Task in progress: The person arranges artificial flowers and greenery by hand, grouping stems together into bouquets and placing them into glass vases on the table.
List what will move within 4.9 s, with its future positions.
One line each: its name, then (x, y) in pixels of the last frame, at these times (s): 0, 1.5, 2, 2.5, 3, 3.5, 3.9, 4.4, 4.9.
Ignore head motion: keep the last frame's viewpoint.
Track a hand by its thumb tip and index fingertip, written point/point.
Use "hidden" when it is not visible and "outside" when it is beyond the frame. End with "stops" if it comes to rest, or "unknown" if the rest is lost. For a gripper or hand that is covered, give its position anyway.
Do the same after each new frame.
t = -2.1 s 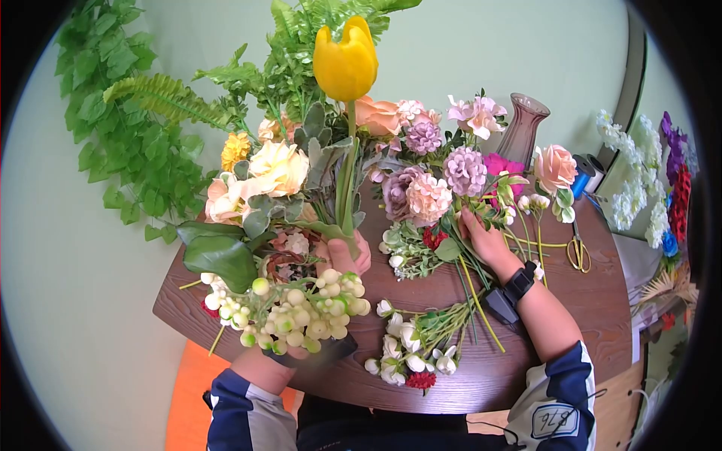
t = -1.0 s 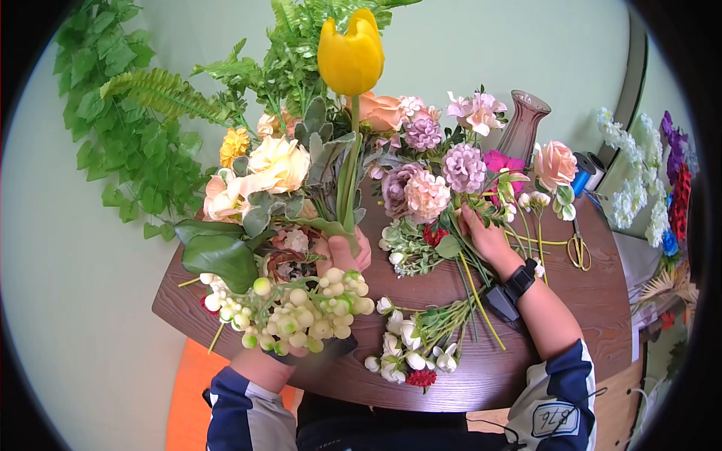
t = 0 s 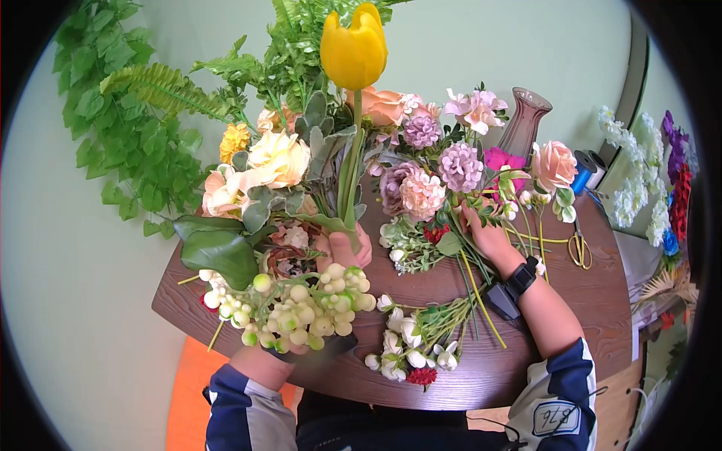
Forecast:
mixed bouquet with ferns, berries and yellow tulip: (293, 185) (297, 183) (299, 182) (299, 181) (301, 182) (305, 180) stops
left hand: (338, 228)/(351, 246) (342, 236)/(359, 247) (336, 226)/(351, 253) (366, 227)/(367, 249) (350, 225)/(361, 239) stops

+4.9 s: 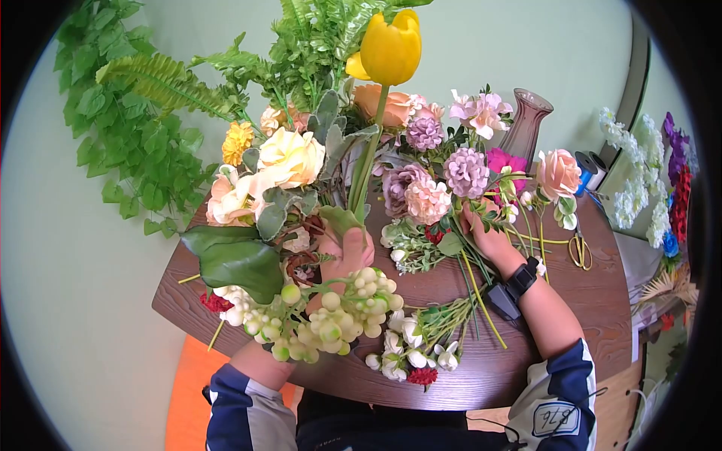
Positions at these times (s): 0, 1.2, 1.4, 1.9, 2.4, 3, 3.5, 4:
right hand: (470, 214)/(468, 215) (466, 212)/(464, 210) (467, 213)/(465, 211) (470, 213)/(466, 214) (466, 213)/(463, 209) (465, 214)/(461, 203) stops

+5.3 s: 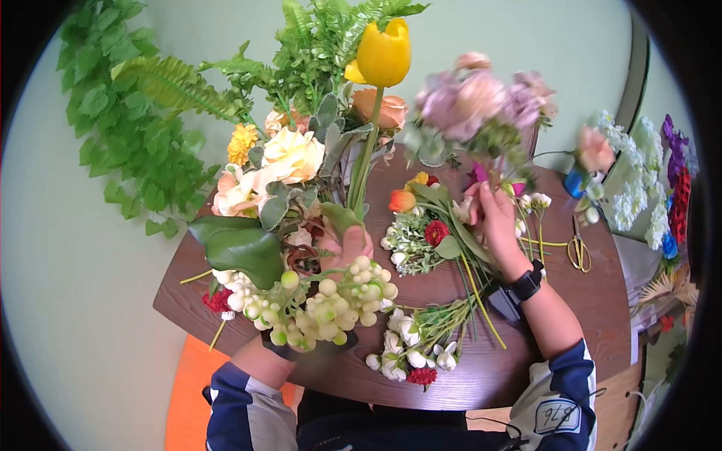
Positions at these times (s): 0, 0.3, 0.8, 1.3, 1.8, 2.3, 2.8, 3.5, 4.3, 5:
mixed bouquet with ferns, berries and yellow tulip: (310, 179) (300, 181) (296, 172) (318, 183) (307, 168) (339, 185) (313, 178) (340, 178) (276, 171) (301, 173)
purple and pink flower bunch: (487, 122) (546, 122) (422, 177) (457, 215) (501, 224) (457, 215) (436, 218) (435, 252) (493, 112) (454, 159)
left hand: (362, 226)/(365, 250) (348, 248)/(347, 264) (354, 257)/(356, 252) (359, 271)/(357, 256) (365, 244)/(360, 234) (381, 247)/(375, 240) (346, 242)/(340, 237) (383, 214)/(375, 215) (336, 198)/(341, 216) (354, 222)/(354, 235)
right hand: (482, 186)/(467, 197) (504, 196)/(469, 199) (415, 244)/(404, 250) (427, 275)/(414, 268) (411, 261)/(395, 262) (442, 286)/(426, 284) (402, 275)/(385, 267) (434, 312)/(418, 307) (486, 177)/(475, 188) (472, 202)/(478, 183)

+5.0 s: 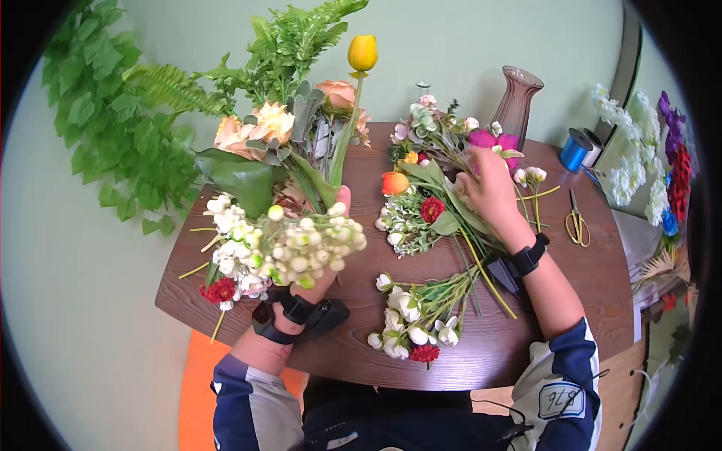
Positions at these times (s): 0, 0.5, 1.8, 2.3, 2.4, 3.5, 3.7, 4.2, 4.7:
mixed bouquet with ferns, berries and yellow tulip: (288, 158) (301, 148) (378, 157) (408, 175) (408, 171) (327, 148) (320, 150) (437, 200) (482, 175)
orange tulip: (396, 184) (405, 157) (559, 207) (562, 192) (567, 201) (472, 91) (442, 73) (594, 251) (583, 156)
left hand: (343, 203)/(345, 216) (318, 206)/(350, 200) (399, 240)/(385, 212) (421, 267)/(413, 230) (420, 262)/(415, 227) (384, 218)/(366, 198) (377, 212)/(361, 197) (416, 272)/(408, 240) (424, 277)/(415, 252)
right hand: (464, 177)/(469, 157) (458, 184)/(458, 171) (444, 218)/(434, 214) (457, 214)/(443, 212) (456, 216)/(442, 212) (469, 177)/(454, 168) (446, 193)/(438, 176) (424, 259)/(401, 225) (431, 245)/(408, 232)

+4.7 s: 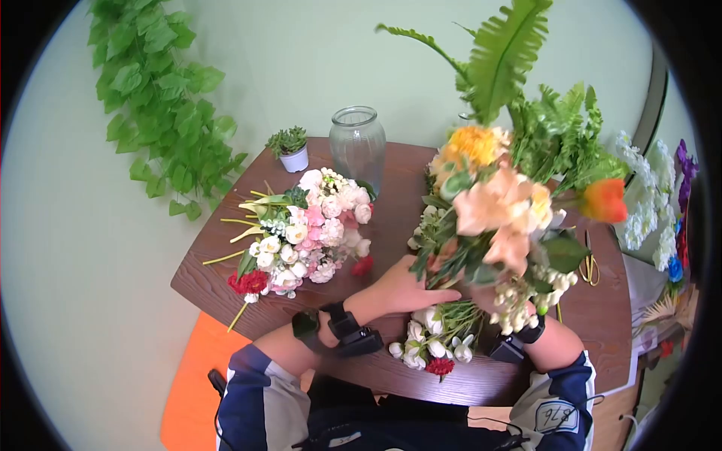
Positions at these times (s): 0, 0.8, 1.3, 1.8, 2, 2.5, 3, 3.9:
mixed bouquet with ferns, berries and yellow tulip: (513, 209) (590, 145) (615, 131) outside (465, 8) (430, 58) (413, 44) (413, 74)
orange tulip: (601, 201) (669, 113) hidden hidden outside outside outside outside
wide clear glass jar vase: (357, 148) (374, 153) (423, 195) (398, 214) (400, 212) (401, 213) (394, 223) (403, 224)
left hand: (451, 295)/(445, 271) (375, 131)/(368, 126) (426, 185)/(420, 177) (416, 223)/(389, 170) (420, 232)/(387, 173) (420, 233)/(387, 178) stops
right hand: (461, 266)/(443, 252) (545, 196)/(552, 193) (568, 188)/(568, 181) (456, 32)/(449, 27) (421, 80)/(415, 79) (429, 123)/(423, 107) (393, 115)/(397, 119) (439, 154)/(418, 129)

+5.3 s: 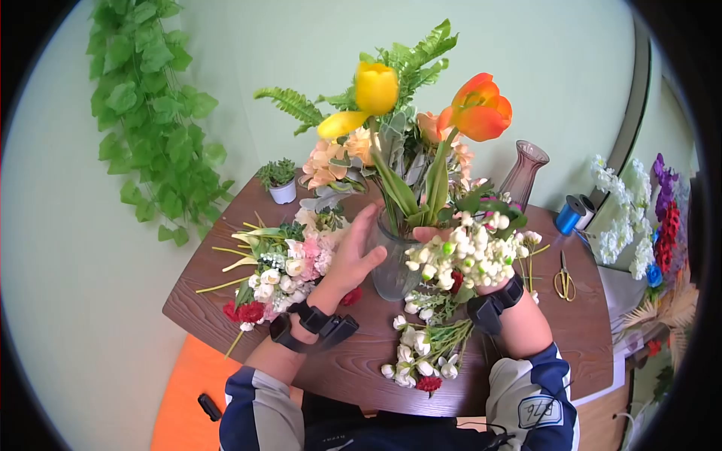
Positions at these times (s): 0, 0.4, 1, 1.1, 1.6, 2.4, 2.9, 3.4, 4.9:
mixed bouquet with ferns, berries and yellow tulip: (395, 163) (380, 185) (378, 193) (378, 195) (379, 196) (418, 191) (427, 197) (462, 205) (396, 178)
orange tulip: (479, 110) (430, 101) (431, 109) (432, 110) (453, 117) (456, 132) (452, 139) (451, 155) (454, 172)
left hand: (387, 251)/(375, 203) (384, 256)/(376, 228) (379, 262)/(364, 225) (385, 266)/(368, 226) (375, 256)/(367, 227) (338, 243)/(296, 164) (422, 175)/(378, 123) (460, 168)/(461, 159) (398, 238)/(392, 210)
right hand: (447, 225)/(425, 207) (461, 245)/(450, 235) (523, 233)/(524, 174) (450, 258)/(454, 202) (444, 255)/(451, 202) (490, 223)/(504, 168) (463, 268)/(461, 218) (460, 285)/(453, 232) (435, 253)/(429, 218)

